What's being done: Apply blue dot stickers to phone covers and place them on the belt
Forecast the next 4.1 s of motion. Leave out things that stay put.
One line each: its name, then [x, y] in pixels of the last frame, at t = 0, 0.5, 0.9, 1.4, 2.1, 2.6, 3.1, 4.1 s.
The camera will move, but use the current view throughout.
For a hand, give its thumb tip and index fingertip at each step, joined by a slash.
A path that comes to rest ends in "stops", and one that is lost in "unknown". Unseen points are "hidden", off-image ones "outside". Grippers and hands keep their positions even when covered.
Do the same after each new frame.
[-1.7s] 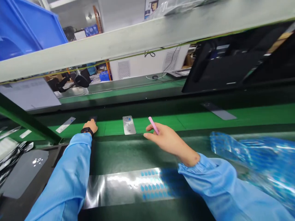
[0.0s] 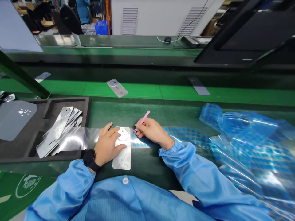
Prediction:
pink tweezers: [142, 122] [142, 122] [142, 122] [141, 121] [135, 123] [135, 123] [138, 124] [137, 132]
blue dot sticker: hidden hidden hidden [134, 134] [126, 136] [126, 137] hidden hidden
right hand: [134, 125]/[136, 127] [133, 125]/[136, 128] [132, 125]/[136, 127] [133, 125]/[136, 129] [127, 126]/[129, 130] [128, 127]/[129, 131] [129, 127]/[131, 129] [128, 133]/[127, 137]

